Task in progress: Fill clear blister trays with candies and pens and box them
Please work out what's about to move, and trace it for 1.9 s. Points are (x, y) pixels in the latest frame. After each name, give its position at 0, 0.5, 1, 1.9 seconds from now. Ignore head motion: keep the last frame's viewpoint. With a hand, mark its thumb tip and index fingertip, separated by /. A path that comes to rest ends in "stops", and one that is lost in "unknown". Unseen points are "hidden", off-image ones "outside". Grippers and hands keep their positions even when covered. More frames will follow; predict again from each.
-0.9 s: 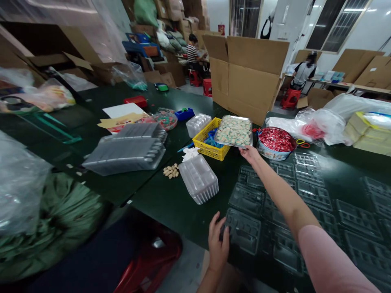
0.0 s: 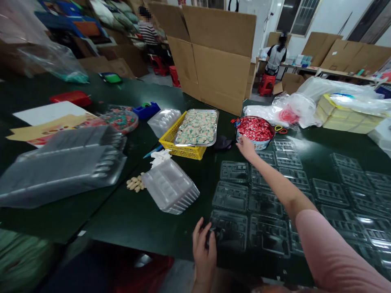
round tin of red candies: (255, 132) (255, 131) (270, 164) outside
left hand: (212, 235)/(211, 225) (212, 235)/(212, 224) (214, 269)/(202, 232) outside
right hand: (237, 145)/(237, 141) (255, 144)/(253, 142) (293, 214)/(298, 215) outside

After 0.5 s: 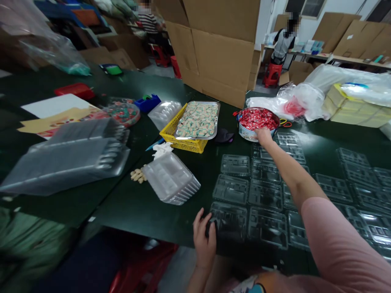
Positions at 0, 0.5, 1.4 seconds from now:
round tin of red candies: (258, 124) (271, 158) outside
left hand: (212, 225)/(211, 215) (210, 259)/(200, 224) outside
right hand: (257, 137)/(255, 135) (292, 209)/(298, 210) outside

